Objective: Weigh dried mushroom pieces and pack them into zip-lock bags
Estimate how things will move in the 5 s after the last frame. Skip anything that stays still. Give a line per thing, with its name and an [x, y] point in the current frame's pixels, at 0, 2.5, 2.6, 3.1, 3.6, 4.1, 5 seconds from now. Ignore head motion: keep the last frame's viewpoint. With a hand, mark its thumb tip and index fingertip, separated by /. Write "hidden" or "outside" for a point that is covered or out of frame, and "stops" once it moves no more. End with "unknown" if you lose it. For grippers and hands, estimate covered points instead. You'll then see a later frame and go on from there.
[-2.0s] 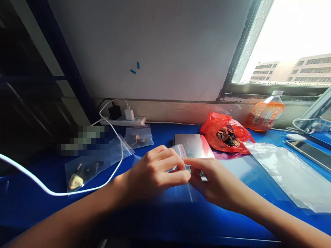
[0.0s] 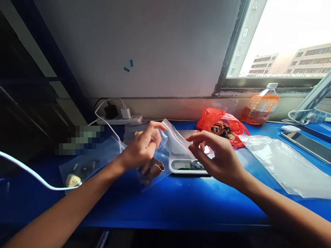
clear zip-lock bag: [161, 153] [166, 129] [169, 133] [202, 151] [279, 128] [234, 104] [184, 125]
dried mushroom pieces: [152, 171] [187, 147] [183, 155] [217, 163] [267, 141] [223, 128] hidden
right hand: [192, 147]/[188, 144] [195, 144]/[192, 139] [194, 146]/[191, 137] [227, 155]/[226, 147] [282, 140]/[289, 129] [242, 92]/[239, 93] [222, 123]/[218, 128]

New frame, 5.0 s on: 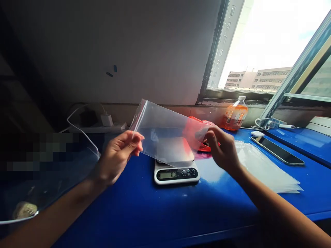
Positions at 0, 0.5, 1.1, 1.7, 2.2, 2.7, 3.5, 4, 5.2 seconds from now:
clear zip-lock bag: [170, 134] [139, 143] [141, 150] [145, 153] [154, 186] [163, 214] [174, 214] [158, 197] hidden
left hand: [144, 137]/[142, 141] [116, 120]/[113, 126] [121, 124]/[120, 129] [129, 128]/[125, 132] [147, 142]/[150, 152] [163, 173]/[166, 181] [157, 172]/[157, 181] [143, 152]/[142, 166] [128, 146]/[122, 133]
right hand: [204, 131]/[202, 135] [219, 128]/[219, 127] unknown

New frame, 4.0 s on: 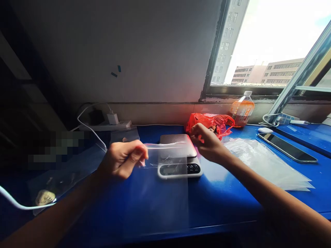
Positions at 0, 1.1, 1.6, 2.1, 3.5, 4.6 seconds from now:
clear zip-lock bag: [125, 136] [130, 140] [139, 139] [148, 152] [154, 186] [154, 199]
dried mushroom pieces: hidden [130, 141] [132, 142] [138, 155] hidden hidden
left hand: [145, 148]/[145, 161] [132, 144]/[126, 131] [129, 133]/[123, 114] [134, 144]/[139, 124] [164, 171]/[171, 172] [164, 174]/[167, 182]

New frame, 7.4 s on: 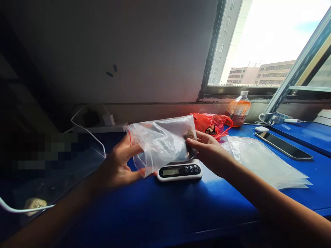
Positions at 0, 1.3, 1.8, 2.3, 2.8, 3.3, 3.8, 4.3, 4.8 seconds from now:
clear zip-lock bag: [163, 143] [220, 112] [214, 116] [205, 121] [193, 128] [186, 136] [178, 147] [169, 162] [179, 212]
dried mushroom pieces: [190, 143] [231, 112] hidden hidden hidden hidden hidden hidden hidden
left hand: [156, 166]/[155, 151] [151, 157]/[161, 156] [153, 159]/[161, 158] [156, 163]/[164, 161] [158, 152]/[159, 143] [156, 148]/[153, 154] [151, 143]/[149, 147] [142, 135]/[139, 140] [169, 168]/[169, 173]
right hand: [187, 139]/[184, 137] [233, 110]/[236, 112] unknown

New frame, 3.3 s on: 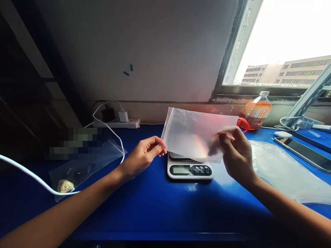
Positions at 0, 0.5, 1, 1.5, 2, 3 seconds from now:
clear zip-lock bag: [199, 135] [190, 145] [181, 159] [190, 208] [192, 208] [181, 163]
left hand: [169, 145]/[165, 150] [164, 139]/[161, 144] [155, 132]/[152, 136] [181, 165]/[180, 170] [179, 162]/[176, 170] [157, 134]/[156, 140]
right hand: [220, 132]/[223, 135] [209, 140]/[217, 125] [205, 163]/[207, 162] [183, 171]/[176, 161] [185, 167]/[178, 161] [212, 128]/[209, 123]

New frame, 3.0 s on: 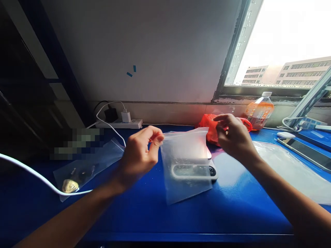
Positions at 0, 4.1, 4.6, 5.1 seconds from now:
clear zip-lock bag with pale mushroom: [90, 167] [150, 167] [143, 165] [151, 172]
white earbud: hidden [314, 159] [313, 156] [311, 151]
left hand: [162, 135]/[160, 141] [159, 154]/[160, 158] [151, 150]/[153, 155] [159, 152]/[163, 160]
right hand: [216, 129]/[212, 124] [307, 158]/[316, 160] unknown

